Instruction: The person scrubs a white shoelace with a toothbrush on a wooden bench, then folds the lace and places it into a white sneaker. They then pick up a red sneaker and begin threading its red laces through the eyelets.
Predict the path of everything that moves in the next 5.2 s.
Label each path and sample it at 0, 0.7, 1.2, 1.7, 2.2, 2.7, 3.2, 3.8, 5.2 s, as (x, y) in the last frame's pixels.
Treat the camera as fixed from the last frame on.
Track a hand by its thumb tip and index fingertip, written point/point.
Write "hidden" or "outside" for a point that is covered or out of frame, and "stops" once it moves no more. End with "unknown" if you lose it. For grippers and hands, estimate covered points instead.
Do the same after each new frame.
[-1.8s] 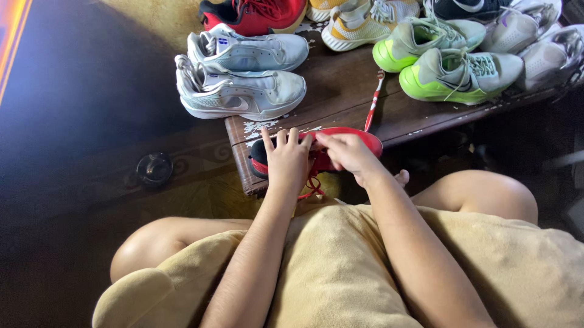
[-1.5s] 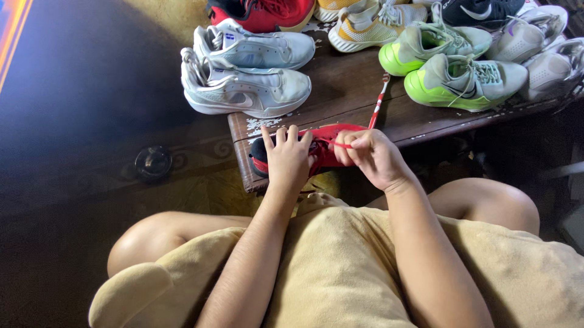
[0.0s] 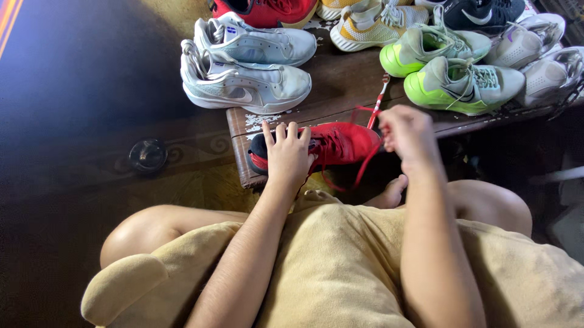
red shoelace: (365, 155) (315, 167) (319, 147) (319, 146) (319, 143) (299, 136) (317, 142) (310, 140) (326, 143)
left hand: (311, 156)/(305, 128) (315, 138)/(309, 131) (319, 150)/(309, 147) (309, 147)/(304, 139) (308, 143)/(301, 140) (245, 102)/(238, 105) (312, 162)/(309, 144) (292, 126)/(284, 101) (306, 149)/(316, 137)
right hand: (382, 112)/(384, 126) (326, 159)/(329, 152) (340, 135)/(327, 126) (326, 159)/(325, 145) (324, 158)/(328, 146) (321, 162)/(320, 148) (319, 137)/(316, 140) (322, 160)/(321, 156) (329, 157)/(329, 155)

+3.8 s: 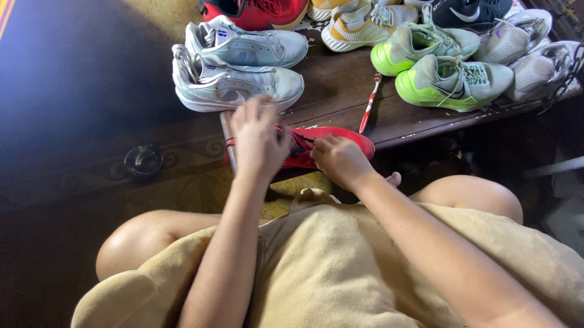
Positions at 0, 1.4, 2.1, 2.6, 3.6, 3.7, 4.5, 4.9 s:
red shoelace: (302, 141) (318, 144) (313, 147) (321, 151) (333, 137) (323, 136) (335, 132) (326, 138)
left hand: (284, 127)/(275, 103) (298, 151)/(308, 138) (304, 158)/(309, 129) (306, 157)/(305, 127) (304, 155)/(305, 127) (304, 155)/(306, 127) (310, 157)/(307, 128) (312, 152)/(309, 130)
right hand: (315, 161)/(314, 157) (322, 158)/(322, 155) (319, 150)/(321, 150) (337, 140)/(336, 134) (363, 129)/(369, 124) (340, 138)/(351, 122) (351, 133)/(370, 110) (332, 145)/(337, 144)

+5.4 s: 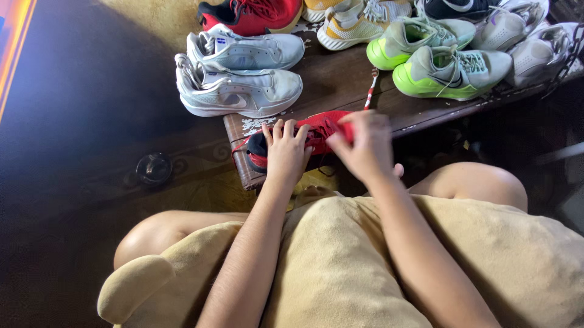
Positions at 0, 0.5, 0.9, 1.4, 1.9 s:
red shoelace: (321, 133) (320, 138) (317, 138) (309, 143) (297, 138)
left hand: (309, 150)/(306, 125) (309, 150)/(303, 128) (311, 150)/(300, 136) (300, 152)/(309, 133) (273, 131)/(276, 141)
right hand: (335, 140)/(346, 128) (328, 158)/(335, 175) (319, 150)/(329, 138) (312, 159)/(303, 145) (351, 135)/(347, 132)

